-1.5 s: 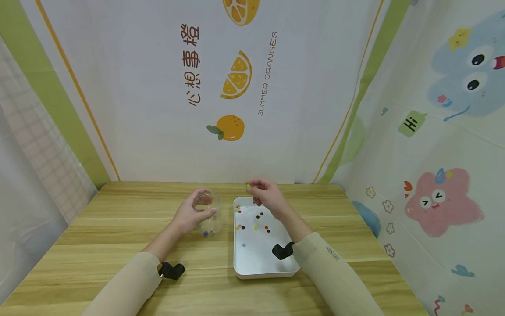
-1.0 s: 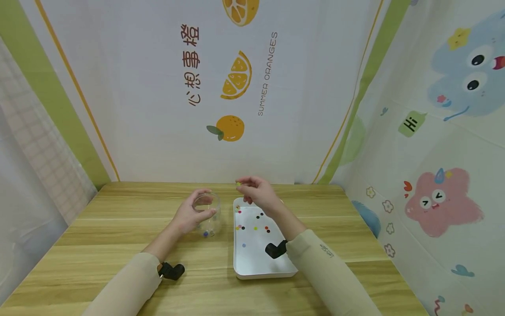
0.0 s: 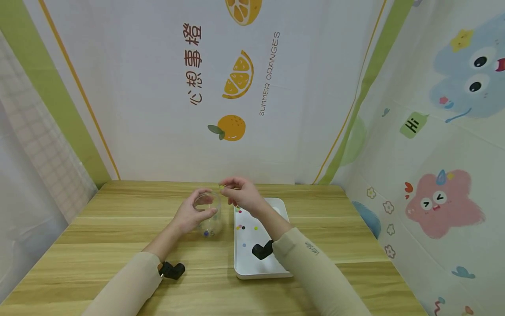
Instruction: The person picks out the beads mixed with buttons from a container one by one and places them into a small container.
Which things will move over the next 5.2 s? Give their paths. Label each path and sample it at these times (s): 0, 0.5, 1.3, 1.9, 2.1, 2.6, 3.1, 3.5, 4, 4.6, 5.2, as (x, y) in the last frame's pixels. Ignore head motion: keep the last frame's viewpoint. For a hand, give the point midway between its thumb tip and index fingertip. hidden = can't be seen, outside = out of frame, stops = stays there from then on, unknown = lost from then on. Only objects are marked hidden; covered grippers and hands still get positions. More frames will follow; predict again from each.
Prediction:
yellow bead: (222, 188) (214, 191) (207, 207) hidden hidden hidden hidden hidden hidden hidden hidden
right hand: (216, 190) (209, 193) (206, 193) (219, 189) (224, 190) (237, 195) (241, 199) (239, 207) (236, 211) (234, 215) (235, 219)

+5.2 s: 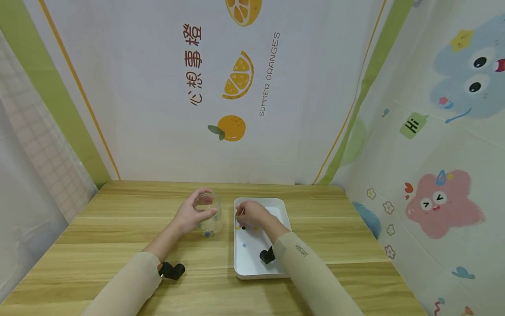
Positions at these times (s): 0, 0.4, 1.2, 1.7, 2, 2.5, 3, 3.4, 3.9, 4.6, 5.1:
green bead: (238, 214) (239, 214) (243, 209) (245, 203) (248, 201) (252, 199) (252, 197) (249, 195) (241, 192) (228, 187) (221, 191)
right hand: (235, 219) (237, 218) (239, 211) (240, 204) (243, 203) (247, 201) (246, 199) (244, 198) (236, 194) (221, 189) (215, 193)

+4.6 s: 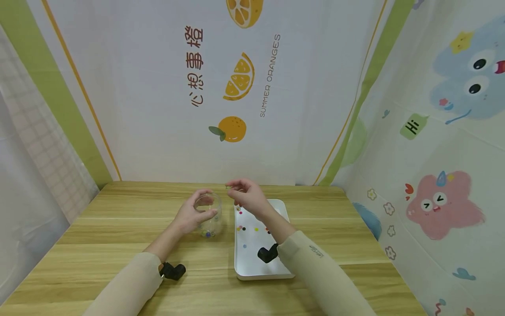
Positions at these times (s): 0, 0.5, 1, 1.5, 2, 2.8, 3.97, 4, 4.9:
green bead: (229, 188) (222, 191) (216, 194) hidden hidden hidden hidden hidden hidden
right hand: (222, 190) (216, 193) (213, 195) (217, 195) (230, 196) (244, 199) (239, 208) (239, 209) (238, 212)

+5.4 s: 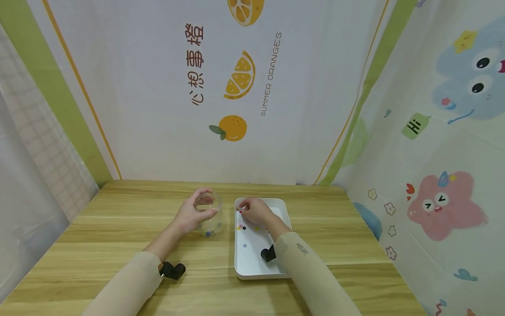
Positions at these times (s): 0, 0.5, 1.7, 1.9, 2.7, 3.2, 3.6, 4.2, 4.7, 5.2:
orange-brown bead: (238, 208) (238, 209) (237, 216) (239, 217) (247, 211) (251, 209) (254, 208) (253, 207) (249, 203) (240, 197)
right hand: (237, 212) (236, 213) (234, 220) (235, 219) (244, 214) (246, 211) (249, 209) (249, 209) (243, 206) (235, 200)

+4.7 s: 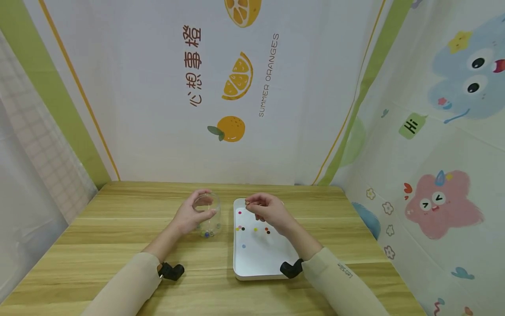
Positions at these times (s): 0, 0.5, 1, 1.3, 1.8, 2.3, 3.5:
orange-brown bead: (247, 204) (238, 197) (227, 189) (221, 188) (217, 191) (212, 195) hidden
right hand: (242, 206) (233, 200) (221, 193) (216, 190) (212, 194) (208, 196) (205, 198)

